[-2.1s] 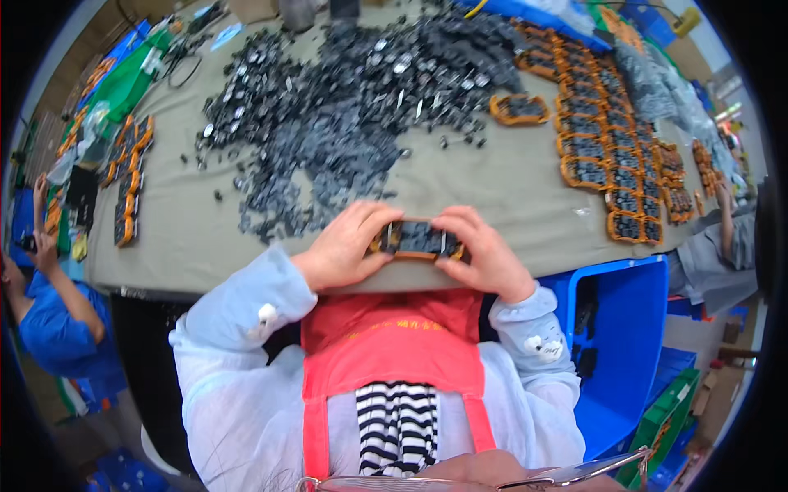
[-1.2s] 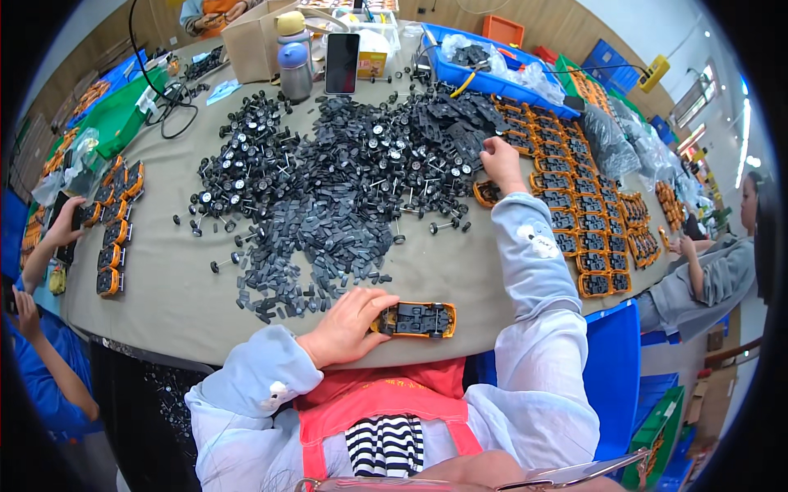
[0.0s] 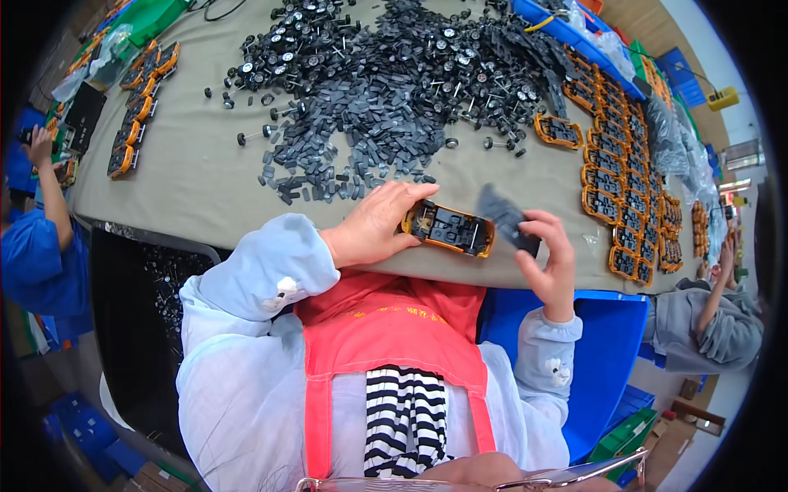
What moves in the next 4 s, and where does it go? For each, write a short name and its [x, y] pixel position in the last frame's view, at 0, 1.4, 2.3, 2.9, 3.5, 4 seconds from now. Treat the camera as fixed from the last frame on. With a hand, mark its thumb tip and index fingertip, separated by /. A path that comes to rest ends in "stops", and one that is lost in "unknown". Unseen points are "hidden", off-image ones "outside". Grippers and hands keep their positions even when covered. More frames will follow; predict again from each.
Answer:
orange toy car body: [448, 229] [452, 227] [452, 228] [456, 238] [467, 207] [167, 168]
black car base plate: [508, 220] [451, 231] [447, 236] [448, 245] [455, 200] [168, 162]
left hand: [415, 241]/[437, 187] [425, 247]/[444, 213] [421, 250]/[442, 222] [432, 246]/[448, 213] [451, 218]/[444, 187] [171, 159]/[181, 155]
right hand: [521, 254]/[527, 227] [468, 260]/[478, 217] [466, 242]/[470, 231] [464, 252]/[475, 234] [476, 223]/[472, 208] [498, 223]/[493, 216]

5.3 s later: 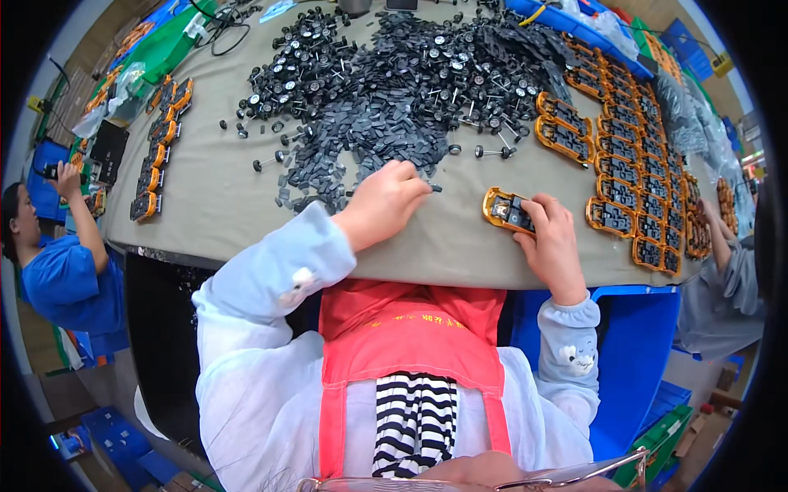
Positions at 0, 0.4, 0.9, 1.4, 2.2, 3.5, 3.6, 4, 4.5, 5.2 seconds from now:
orange toy car body: [515, 213] [504, 221] [498, 224] [477, 228] [464, 233] [475, 231] [475, 231] [475, 231] [465, 233] [439, 234]
axle with black wheels: hidden hidden hidden hidden hidden [524, 189] [525, 215] [505, 231] [494, 233] [467, 238]
axle with black wheels: hidden hidden hidden hidden [278, 158] [271, 158] [264, 168] [268, 184] [274, 209] [412, 231]
small dark plastic piece: [435, 188] [427, 200] [417, 215] [408, 229] [440, 228] hidden hidden hidden hidden hidden
left hand: [422, 199]/[426, 193] [433, 188]/[440, 186] [427, 206]/[430, 200] [403, 237]/[408, 229] [408, 241]/[434, 241] [262, 173]/[267, 159] [257, 176]/[261, 166] [265, 208]/[264, 198] [274, 218]/[269, 209] [404, 251]/[424, 210]
right hand: [524, 239]/[528, 203] [512, 243]/[511, 210] [507, 245]/[502, 216] [492, 248]/[483, 220] [479, 250]/[468, 222] [523, 192]/[522, 179] [524, 221]/[524, 207] [512, 254]/[513, 242] [495, 254]/[500, 229] [466, 258]/[464, 214]

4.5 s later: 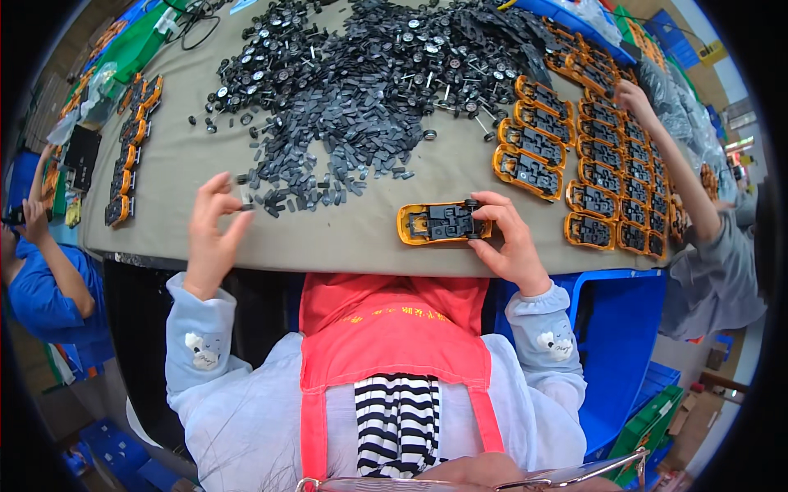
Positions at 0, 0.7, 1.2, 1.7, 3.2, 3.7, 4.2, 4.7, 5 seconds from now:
orange toy car body: [443, 223] [415, 225] [409, 227] [412, 228] [393, 228] [387, 227] [406, 228] [412, 226] [393, 210]
black car base plate: hidden hidden hidden [555, 54] [401, 227] [392, 226] [410, 229] [415, 228] [396, 208]
axle with black wheels: [473, 221] [445, 227] [438, 230] [439, 233] hidden hidden hidden hidden hidden
axle with black wheels: [244, 207] [387, 223] hidden hidden hidden hidden hidden hidden hidden
left hand: [246, 215]/[240, 207] [380, 243]/[399, 200] [374, 250]/[392, 203] [375, 251]/[393, 206] [375, 246]/[383, 187] [376, 250]/[385, 191] [388, 246]/[397, 220] [390, 236]/[398, 209] [379, 211]/[382, 193]
right hand: [475, 243]/[479, 217] [444, 248]/[441, 203] [530, 82]/[537, 72] [548, 50]/[566, 39] [434, 252]/[420, 221] [423, 255]/[408, 222] [430, 259]/[438, 206] [432, 228]/[437, 221] [426, 225]/[430, 211]

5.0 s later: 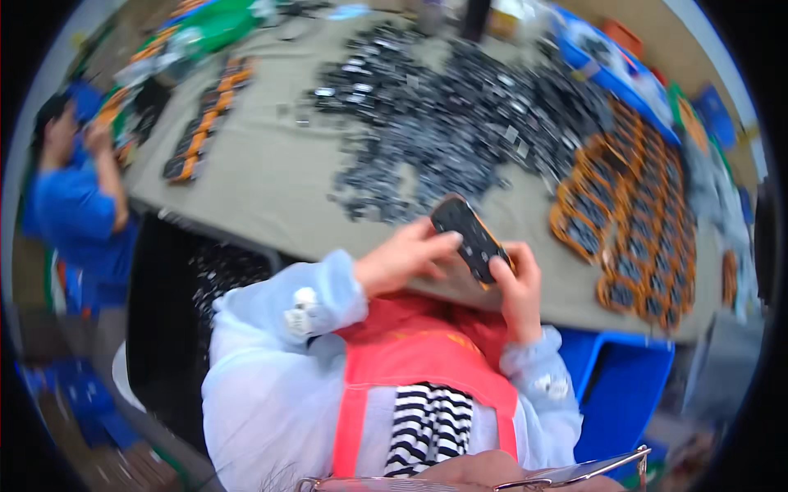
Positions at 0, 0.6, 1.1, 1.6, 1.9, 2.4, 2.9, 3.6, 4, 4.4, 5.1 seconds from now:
orange toy car body: [181, 169] [181, 169] [177, 164] [173, 160] stops
orange toy car body: [473, 241] [190, 202] [185, 172] stops
orange toy car body: [576, 234] [576, 234] [576, 234] hidden hidden hidden [583, 239] [531, 254] [513, 254] [503, 259] [506, 259]
black car base plate: [470, 241] [206, 190] [227, 177] [227, 177] [227, 177] hidden hidden hidden hidden hidden hidden
small dark plastic piece: hidden hidden hidden hidden hidden hidden hidden [479, 217] [481, 234] [484, 250] hidden
left hand: [458, 239]/[459, 225] [199, 184]/[212, 190] [211, 143]/[191, 154] [218, 127]/[198, 125] [208, 125]/[191, 124] [204, 180]/[189, 172] [287, 168]/[283, 153] [475, 217]/[475, 215] [468, 238]/[481, 235] [459, 261]/[473, 259] [450, 273]/[462, 270]
right hand: [492, 262]/[496, 251] [498, 258]/[495, 254] [499, 260]/[496, 257] [510, 264]/[507, 262] [508, 259]/[506, 257] [494, 265]/[492, 261] [584, 266]/[595, 240] [542, 280]/[546, 250] [531, 277]/[527, 250] [521, 278]/[515, 251] [523, 280]/[516, 253]

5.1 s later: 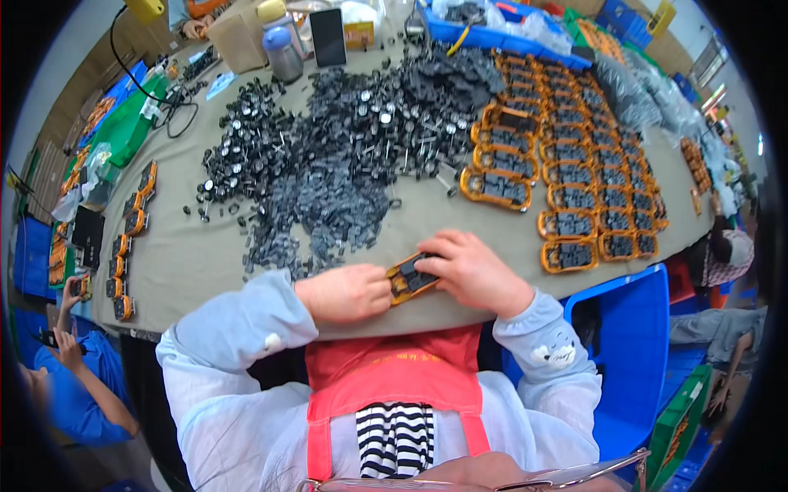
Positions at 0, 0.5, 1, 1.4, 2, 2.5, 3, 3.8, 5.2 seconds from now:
axle with black wheels: hidden [461, 125] [461, 114] [466, 167] [451, 253] [437, 271] stops
axle with black wheels: hidden hidden hidden [244, 220] [327, 288] [356, 282] [385, 276] stops
left hand: [372, 308]/[382, 300] [353, 315]/[371, 302] [242, 254]/[244, 247] [242, 226]/[246, 217] [325, 310]/[324, 299] [376, 297]/[377, 258] [381, 292]/[395, 252] [385, 299]/[392, 257] [379, 299]/[390, 253]
right hand: [448, 284]/[425, 264] [463, 131]/[457, 122] [465, 114]/[464, 102] [469, 173]/[471, 163] [466, 271]/[464, 262] [443, 291]/[437, 262] [436, 294]/[425, 260] [428, 103]/[433, 80] [505, 270]/[508, 250]

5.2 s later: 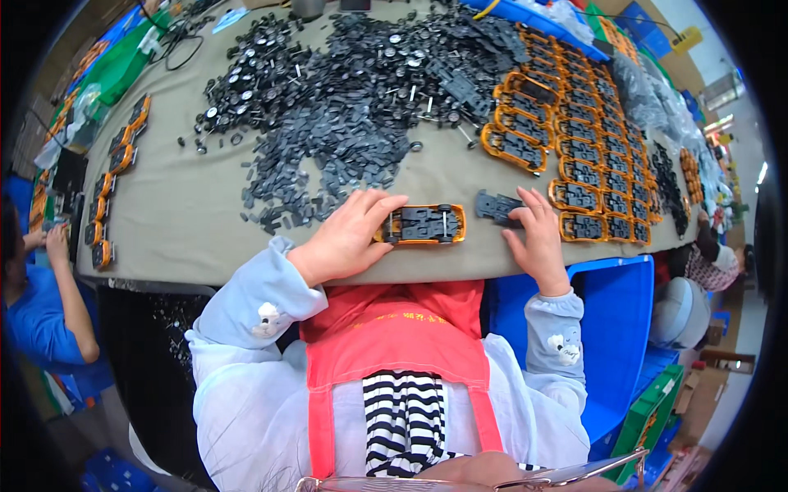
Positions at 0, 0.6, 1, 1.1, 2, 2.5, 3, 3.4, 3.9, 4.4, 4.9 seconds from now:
orange toy car body: [421, 224] [408, 226] [400, 225] [398, 225] [418, 225] [425, 227] [377, 222] [151, 218] [121, 204] stops
orange toy car body: [513, 149] [513, 149] [513, 149] [513, 149] [513, 149] [513, 149] [513, 149] [513, 149] [513, 149] [484, 182] [457, 212]
black car base plate: [502, 209] [410, 222] [393, 220] [390, 220] [416, 223] [424, 225] [369, 226] [145, 216] [119, 203] stops
left hand: [387, 248]/[405, 199] [388, 248]/[404, 192] [389, 251]/[407, 192] [388, 249]/[407, 193] [399, 243]/[407, 215] [398, 245]/[411, 224] [397, 225]/[404, 210] [158, 200]/[170, 193] [118, 209]/[126, 215] [349, 202]/[350, 196] [385, 198]/[383, 192]
right hand: [511, 233]/[518, 213] [448, 250]/[438, 222] [431, 249]/[422, 224] [428, 249]/[419, 225] [449, 255]/[449, 203] [444, 228]/[444, 222] [425, 230]/[423, 210] [465, 215]/[460, 211] [525, 176]/[532, 144] [497, 203]/[500, 177] [472, 236]/[472, 208]

